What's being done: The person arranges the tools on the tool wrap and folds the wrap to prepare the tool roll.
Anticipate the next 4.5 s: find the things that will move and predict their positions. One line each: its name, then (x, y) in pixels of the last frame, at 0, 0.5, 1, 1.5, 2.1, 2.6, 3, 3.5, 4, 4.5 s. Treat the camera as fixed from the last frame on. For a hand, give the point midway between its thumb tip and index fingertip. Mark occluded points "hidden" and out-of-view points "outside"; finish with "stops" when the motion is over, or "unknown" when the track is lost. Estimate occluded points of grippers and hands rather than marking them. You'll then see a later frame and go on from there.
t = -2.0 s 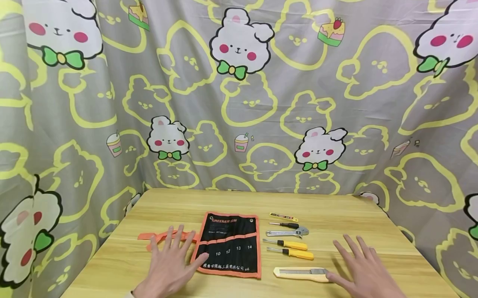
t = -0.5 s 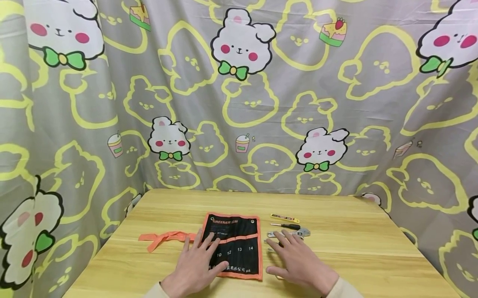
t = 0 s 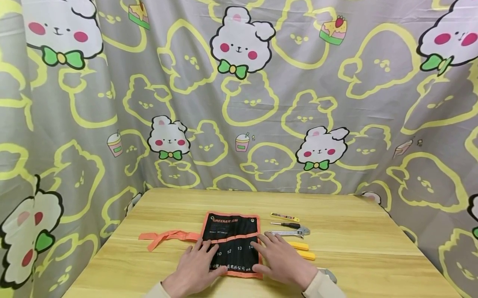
left hand: (223, 260) (223, 262) (219, 263) (217, 260) (225, 270) (224, 271) (223, 271) (224, 271) (223, 271) (219, 269)
right hand: (251, 258) (248, 261) (247, 266) (243, 267) (242, 265) (239, 264) stops

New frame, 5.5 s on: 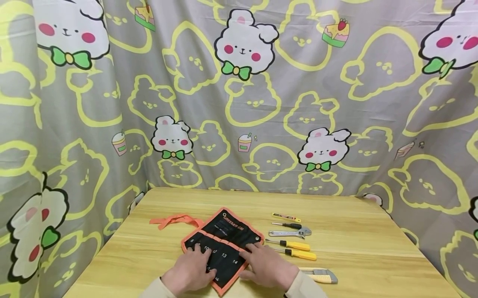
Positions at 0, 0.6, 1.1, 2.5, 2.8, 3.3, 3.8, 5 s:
right hand: (238, 268) (238, 267) (235, 278) (238, 275) (237, 267) (239, 271) (240, 270) (296, 278)

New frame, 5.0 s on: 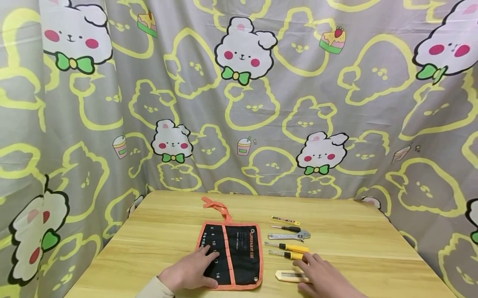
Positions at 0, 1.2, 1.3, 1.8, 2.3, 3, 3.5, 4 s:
pale yellow utility knife: (293, 276) (297, 274) (297, 274) (294, 273) (285, 270) (264, 268) (259, 272) (255, 274)
right hand: (295, 280) (308, 286) (308, 287) (306, 284) (297, 280) (277, 278) (271, 280) (264, 282)

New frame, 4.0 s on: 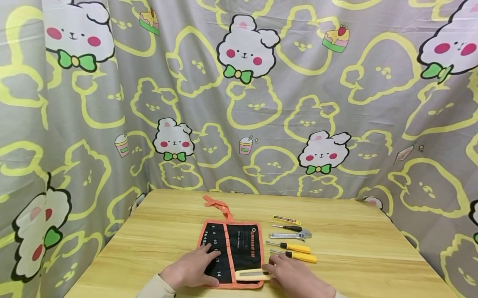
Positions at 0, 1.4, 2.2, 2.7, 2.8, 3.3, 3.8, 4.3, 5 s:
pale yellow utility knife: (258, 275) (260, 276) (254, 276) (251, 276) (251, 276) (250, 275) (248, 274) stops
right hand: (265, 281) (280, 282) (271, 283) (266, 281) (265, 281) (262, 281) (258, 280) (256, 280) (253, 280)

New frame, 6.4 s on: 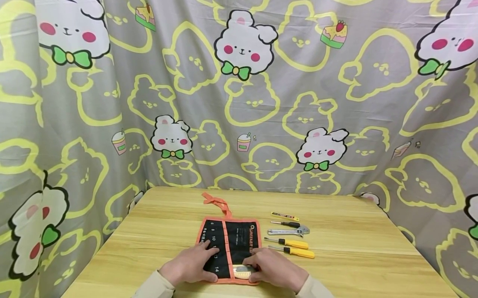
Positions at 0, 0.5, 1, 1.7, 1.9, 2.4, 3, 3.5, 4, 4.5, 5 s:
right hand: (243, 277) (241, 277) (236, 277) (241, 278) (244, 278) (243, 278) (257, 265) (290, 254) (304, 251) (303, 254) (304, 258)

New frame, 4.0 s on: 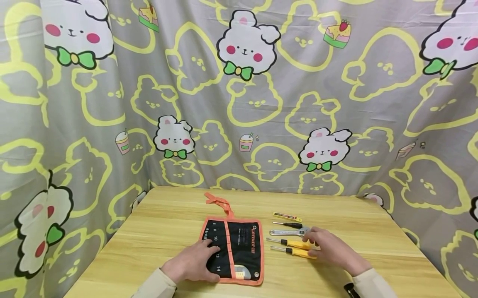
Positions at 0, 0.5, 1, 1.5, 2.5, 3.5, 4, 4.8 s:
yellow-handled screwdriver: (297, 252) (296, 252) (296, 252) (296, 255) (294, 254) (280, 254) (271, 256) (262, 259)
right hand: (306, 252) (306, 255) (307, 259) (311, 262) (309, 260) (292, 258) (282, 258) (272, 262)

